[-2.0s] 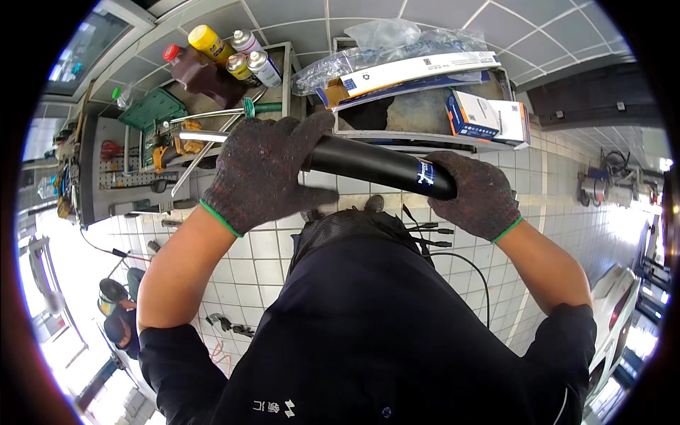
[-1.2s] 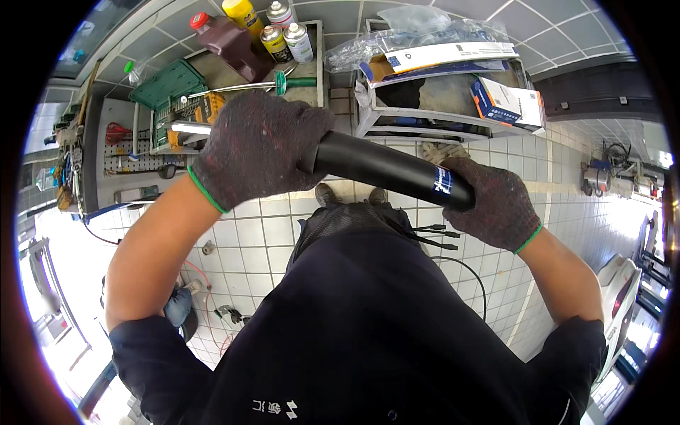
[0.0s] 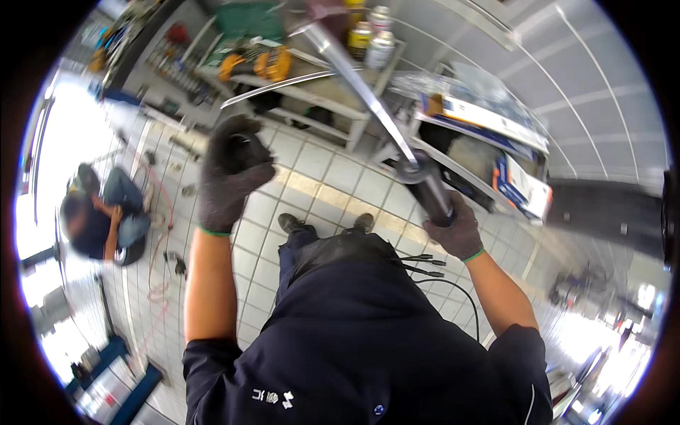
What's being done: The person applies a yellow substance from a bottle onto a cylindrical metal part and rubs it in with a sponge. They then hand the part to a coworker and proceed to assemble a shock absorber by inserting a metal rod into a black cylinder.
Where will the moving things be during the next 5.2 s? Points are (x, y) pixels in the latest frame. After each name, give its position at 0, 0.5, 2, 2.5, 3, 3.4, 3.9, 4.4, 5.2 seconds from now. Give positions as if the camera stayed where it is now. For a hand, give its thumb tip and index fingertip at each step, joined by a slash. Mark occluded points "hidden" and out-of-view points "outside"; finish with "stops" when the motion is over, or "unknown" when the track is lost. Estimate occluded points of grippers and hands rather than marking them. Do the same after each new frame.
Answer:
black shock absorber with chrome rod: (419, 175) (256, 177) (168, 186) (159, 191) (162, 190) (167, 192) stops
black plastic ring cap: (240, 151) (160, 225) (151, 189) (155, 193) (156, 191) hidden hidden hidden hidden
worn grey shock absorber: (185, 147) (185, 147) (185, 147) (185, 147) (185, 147) (185, 147) (185, 147) (185, 147) (179, 160)
left hand: (266, 168)/(248, 117) (169, 225)/(158, 212) (154, 198)/(148, 198) (153, 193)/(153, 188) (153, 192)/(154, 186) (160, 192)/(161, 188) (168, 194)/(167, 191) (166, 196)/(167, 192) (167, 200)/(166, 197)
right hand: (427, 223)/(440, 193) (288, 202)/(282, 175) (187, 187)/(183, 178) (186, 189)/(182, 181) (184, 194)/(180, 187) (183, 193)/(180, 189) (185, 197)/(181, 193) (193, 191)/(189, 189) (181, 163)/(185, 165)

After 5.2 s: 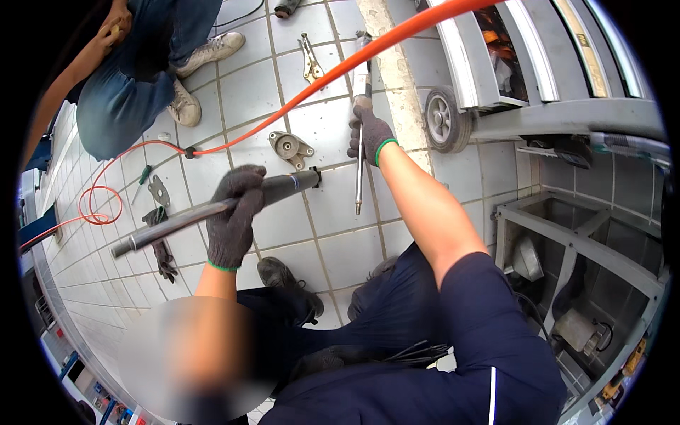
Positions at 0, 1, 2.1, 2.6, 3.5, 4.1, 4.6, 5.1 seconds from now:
black shock absorber with chrome rod: (268, 191) (286, 224) (291, 289) (291, 289) (291, 289) (288, 234) (291, 231) (300, 229)
black plastic ring cap: hidden (257, 204) hidden hidden hidden (270, 217) (275, 215) hidden
worn grey shock absorber: (362, 101) (382, 137) (365, 164) (376, 170) (373, 169) (398, 178) (398, 172) (398, 172)
black dust boot with yellow bump stop: hidden hidden hidden hidden (172, 93) (172, 93) (172, 93) (157, 84)
left hand: (254, 192)/(258, 180) (240, 176)/(248, 181) (375, 179)/(362, 138) (388, 189)/(364, 164) (372, 182)/(351, 147) (253, 198)/(245, 215) (265, 202)/(264, 207) (283, 197)/(276, 200)
right hand: (355, 108)/(355, 123) (376, 152)/(377, 141) (350, 188)/(362, 152) (356, 190)/(371, 166) (367, 188)/(377, 162) (395, 174)/(411, 164) (181, 188)/(228, 108) (101, 150)/(134, 91)

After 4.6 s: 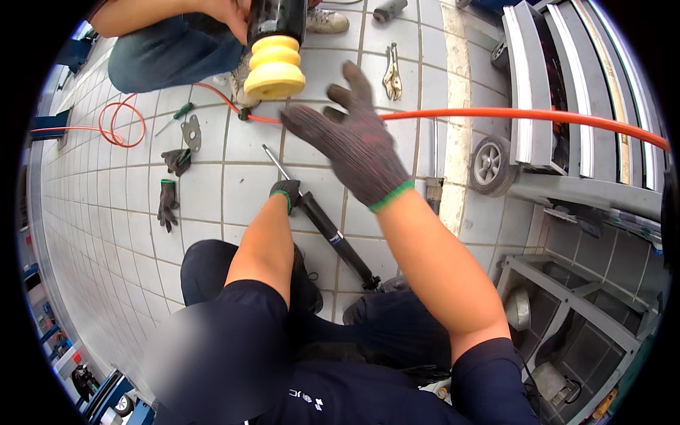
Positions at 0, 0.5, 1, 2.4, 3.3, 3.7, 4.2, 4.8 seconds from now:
black shock absorber with chrome rod: (321, 221) (332, 221) (301, 231) (205, 230) (149, 215) (111, 326) (88, 370) (153, 370)
black dust boot with yellow bump stop: (276, 37) (275, 18) (404, 61) (279, 129) (281, 130) (304, 141) (309, 158) (358, 230)
left hand: (301, 184)/(296, 188) (321, 185)/(312, 186) (315, 182)/(316, 210) (284, 197)/(262, 154) (252, 205)/(215, 141) (260, 213)/(243, 168) (259, 235)/(246, 166) (298, 237)/(293, 168)
right hand: (293, 121)/(356, 75) (252, 20)/(293, 1) (579, 56)/(476, 20) (176, 195)/(171, 110) (221, 206)/(225, 121) (189, 167)/(182, 148) (183, 155)/(217, 211) (376, 272)/(359, 263)

